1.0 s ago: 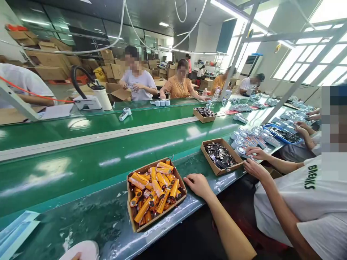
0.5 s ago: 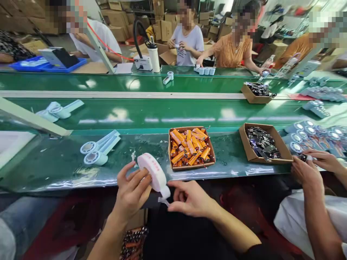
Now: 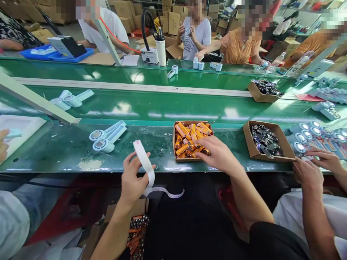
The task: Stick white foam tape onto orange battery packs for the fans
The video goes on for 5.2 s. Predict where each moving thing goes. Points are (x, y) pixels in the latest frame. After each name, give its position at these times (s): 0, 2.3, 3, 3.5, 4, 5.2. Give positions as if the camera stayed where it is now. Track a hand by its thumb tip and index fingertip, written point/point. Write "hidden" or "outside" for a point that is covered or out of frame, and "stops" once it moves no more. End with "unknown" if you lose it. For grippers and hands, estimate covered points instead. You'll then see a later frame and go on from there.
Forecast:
white foam tape roll: (142, 157) (155, 151) (153, 153) (153, 153) (153, 153) (139, 155)
light blue fan housing: (108, 142) (108, 142) (121, 136) (180, 107) (183, 108) (196, 112)
orange battery pack: hidden (309, 145) (242, 111) (221, 101) (186, 106) (201, 114)
left hand: (153, 167)/(151, 158) (165, 164)/(164, 153) (122, 148)/(121, 144) (175, 112)/(178, 112) (182, 106)/(182, 107) (139, 166)/(142, 157)
right hand: (193, 157)/(190, 150) (259, 124)/(261, 123) unknown

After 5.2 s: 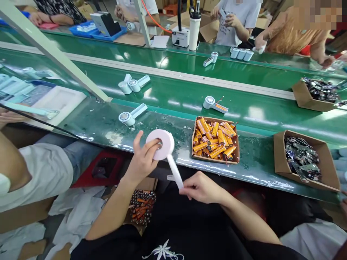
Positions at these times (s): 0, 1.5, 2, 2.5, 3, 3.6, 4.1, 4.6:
white foam tape roll: (159, 144) (187, 149) (187, 148) (190, 149) (193, 152) (193, 156) (163, 145) (163, 145)
light blue fan housing: (138, 84) (138, 84) (138, 84) (138, 84) (138, 84) (138, 84) (138, 84) (209, 103)
orange battery pack: hidden hidden (225, 127) (220, 131) (216, 160) (216, 145) (285, 154) (307, 136)
left hand: (157, 154)/(162, 146) (178, 160)/(191, 153) (179, 160)/(191, 150) (182, 159)/(194, 152) (183, 158)/(197, 157) (198, 171)/(201, 163) (166, 104)/(165, 103) (197, 106)/(199, 107)
right hand: (178, 193)/(185, 201) (211, 129)/(210, 128) (220, 127)/(218, 121) (215, 132)/(215, 120) (209, 150)/(207, 146) (220, 146)/(230, 134) (273, 158)/(300, 150) (291, 141)/(335, 131)

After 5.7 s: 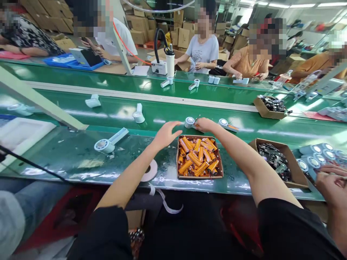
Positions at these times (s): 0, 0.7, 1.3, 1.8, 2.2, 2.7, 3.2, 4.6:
white foam tape roll: (150, 170) (135, 177) (157, 183) (174, 185) (181, 190) (151, 182) (155, 164) (155, 164)
light blue fan housing: (139, 113) (139, 113) (139, 113) (139, 113) (139, 113) (139, 113) (160, 114) (195, 123)
orange battery pack: hidden hidden hidden (199, 172) (199, 190) (283, 154) (265, 182) hidden
left hand: (180, 133)/(179, 126) (135, 192)/(144, 186) (150, 190)/(163, 185) (163, 188)/(178, 184) (170, 186)/(181, 181) (157, 190)/(155, 180) (165, 113)/(159, 113) (195, 121)/(195, 119)

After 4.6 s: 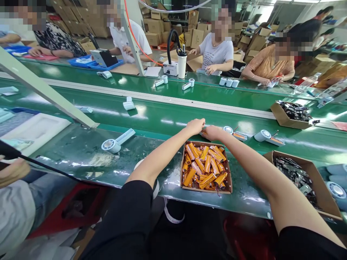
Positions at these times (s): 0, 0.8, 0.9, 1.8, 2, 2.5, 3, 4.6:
white foam tape roll: (155, 188) (147, 210) (139, 203) (178, 202) (188, 205) (193, 212) (193, 208) (159, 162)
light blue fan housing: (204, 130) (227, 162) stops
light blue fan housing: (129, 104) (129, 104) (129, 104) (129, 104) (129, 104) (129, 104) (129, 104) (181, 115)
orange battery pack: hidden hidden hidden (232, 184) (226, 207) (222, 218) (212, 218) hidden
left hand: (204, 127)/(204, 125) (147, 198)/(156, 196) (140, 193)/(149, 191) (170, 193)/(179, 191) (175, 197)/(187, 195) (183, 204)/(192, 200) (183, 201)/(193, 199) (175, 121)/(180, 115)
right hand: (203, 135)/(202, 135) (157, 238)/(155, 231) (155, 247)/(158, 252) (231, 182)/(239, 163) (223, 193)/(223, 180) (214, 189)/(216, 190) (208, 200)/(205, 187) unknown

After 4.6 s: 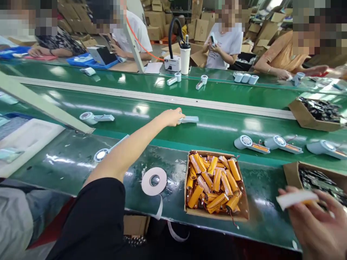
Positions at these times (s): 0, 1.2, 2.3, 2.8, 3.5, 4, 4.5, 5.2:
white foam tape roll: (154, 181) (154, 181) (128, 212) (168, 210) (169, 214) (178, 217) (185, 217) (153, 186)
light blue fan housing: (184, 119) (203, 128) (228, 137) stops
orange battery pack: hidden hidden hidden (194, 176) (205, 243) outside (227, 257) (302, 229)
left hand: (177, 124)/(182, 117) (205, 122)/(205, 121) (128, 224)/(135, 217) (156, 228)/(172, 221) (157, 230)/(174, 223) (166, 232)/(184, 227) (195, 239)/(195, 221) (140, 140)/(140, 137)

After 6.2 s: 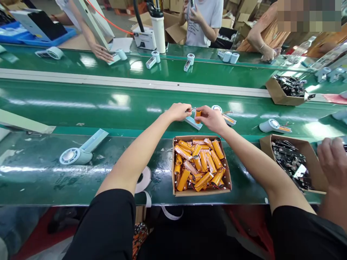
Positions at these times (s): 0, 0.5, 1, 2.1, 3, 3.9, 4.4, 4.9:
white foam tape roll: (144, 178) (139, 180) (133, 182) (117, 204) (172, 191) (181, 189) (145, 173) (137, 179)
light blue fan housing: (191, 121) (194, 121) (225, 136) stops
light blue fan housing: (82, 150) (82, 150) (82, 150) (82, 150) (82, 150) (82, 150) (82, 150) (130, 121)
orange battery pack: (198, 116) (211, 125) (233, 140) stops
orange battery pack: hidden hidden hidden hidden (199, 205) (213, 196) (285, 194) (299, 174)
left hand: (190, 114)/(190, 114) (194, 113)/(195, 113) (130, 198)/(135, 188) (130, 220)/(125, 218) (162, 217)/(173, 210) (186, 218)/(186, 204) (145, 195)/(143, 184) (132, 130)/(136, 128)
right hand: (196, 119)/(195, 111) (193, 125)/(193, 121) (215, 153)/(210, 146) outside (197, 218)/(187, 198) (203, 211)/(206, 187) (277, 202)/(300, 180) (287, 163)/(311, 155)

